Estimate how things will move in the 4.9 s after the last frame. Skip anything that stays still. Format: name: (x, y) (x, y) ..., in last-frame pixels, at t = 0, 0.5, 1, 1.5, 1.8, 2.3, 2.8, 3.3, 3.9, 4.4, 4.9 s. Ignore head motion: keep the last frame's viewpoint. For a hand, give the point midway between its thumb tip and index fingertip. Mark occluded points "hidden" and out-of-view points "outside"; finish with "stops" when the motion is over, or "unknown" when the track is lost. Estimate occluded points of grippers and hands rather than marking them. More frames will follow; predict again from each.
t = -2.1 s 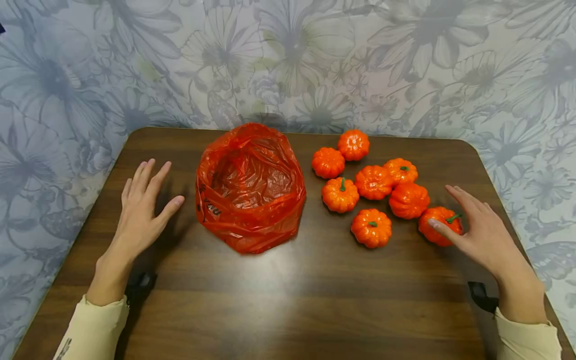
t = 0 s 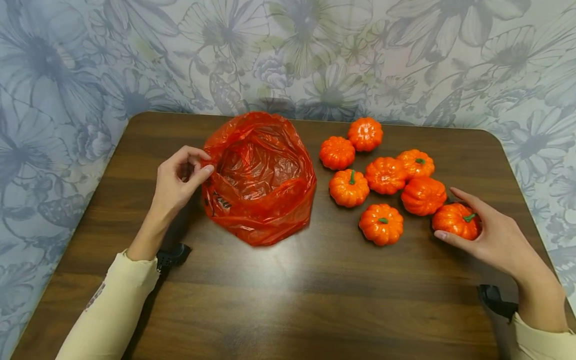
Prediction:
red plastic bag: (259, 178) (260, 179) (265, 189) (263, 190) stops
small orange pumpkin with green stem: (455, 223) (455, 223) (455, 223) (455, 223) (458, 222) (464, 213) (480, 178) (474, 162) (391, 140) (291, 154) (272, 174)
right hand: (447, 212) (448, 212) (448, 211) (451, 214) (454, 220) (466, 213) (482, 178) (475, 160) (389, 138) (285, 153) (268, 174)

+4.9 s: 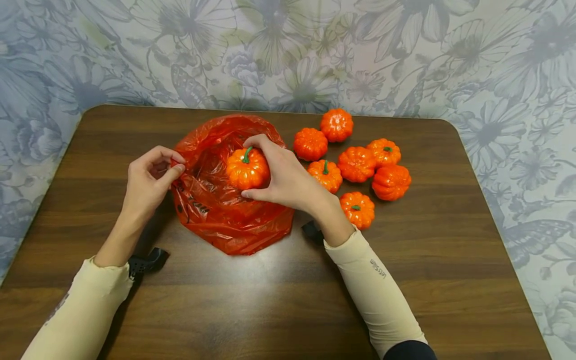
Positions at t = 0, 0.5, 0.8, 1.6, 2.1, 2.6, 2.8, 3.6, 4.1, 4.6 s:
small orange pumpkin with green stem: (247, 169) (243, 185) (239, 193) stops
right hand: (242, 168) (237, 185) (233, 194) (229, 182) (237, 175) (261, 183) (282, 189) (358, 196) (350, 206) (348, 215)

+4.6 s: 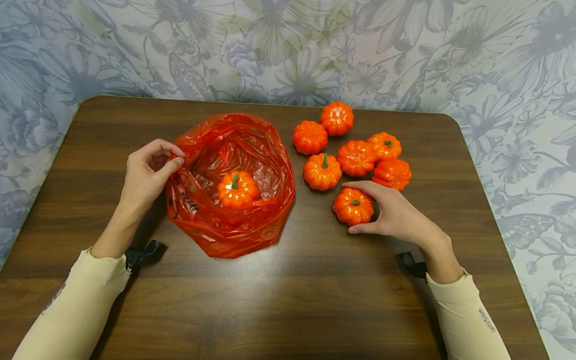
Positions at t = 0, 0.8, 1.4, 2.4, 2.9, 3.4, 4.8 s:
small orange pumpkin with green stem: (354, 206) (367, 184) (351, 165) (246, 126) (222, 125) (212, 149) (203, 175)
right hand: (347, 209) (364, 187) (347, 166) (240, 127) (215, 125) (204, 148) (197, 167)

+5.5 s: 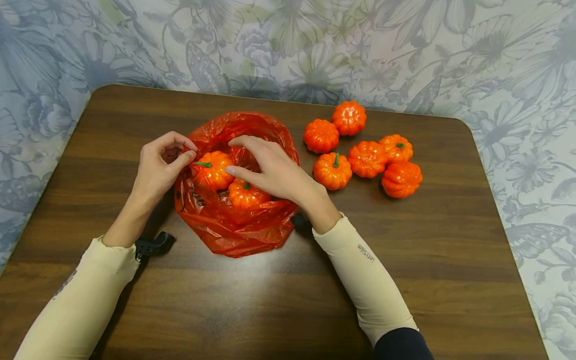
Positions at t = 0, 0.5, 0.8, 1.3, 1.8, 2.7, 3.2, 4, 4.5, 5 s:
small dark orange pumpkin: (401, 179) (401, 179) (401, 179) (401, 179) (401, 179) (401, 179) (401, 178) (409, 176) (418, 166) (415, 151)
right hand: (225, 156) (260, 150) (290, 147) (355, 136) (401, 146) (414, 155) (401, 174) (409, 176) (419, 164) (418, 145)

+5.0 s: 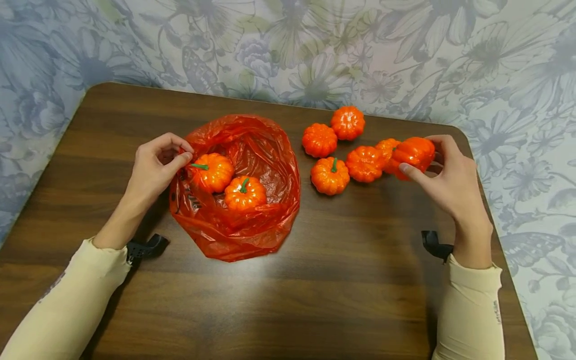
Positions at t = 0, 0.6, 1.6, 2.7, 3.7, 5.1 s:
small dark orange pumpkin: (412, 158) (370, 140) (290, 156) (272, 186) stops
right hand: (415, 152) (370, 137) (285, 155) (268, 184) (280, 166) (369, 158)

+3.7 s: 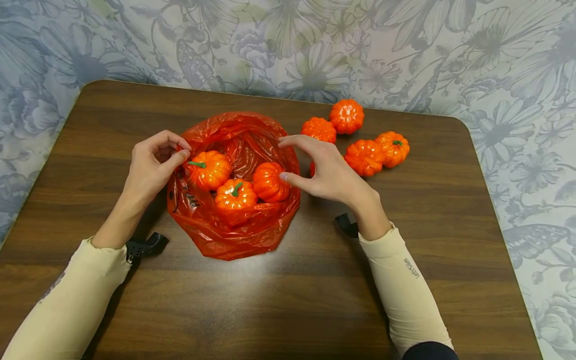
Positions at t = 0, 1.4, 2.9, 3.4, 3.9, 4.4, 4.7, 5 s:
small stemless orange pumpkin: (364, 158) (364, 158) (373, 149) (373, 148) (371, 146) (361, 141) (352, 143) (337, 138)
right hand: (278, 161) (368, 151) (371, 146) (372, 144) (370, 144) (360, 138) (352, 139) (335, 135)

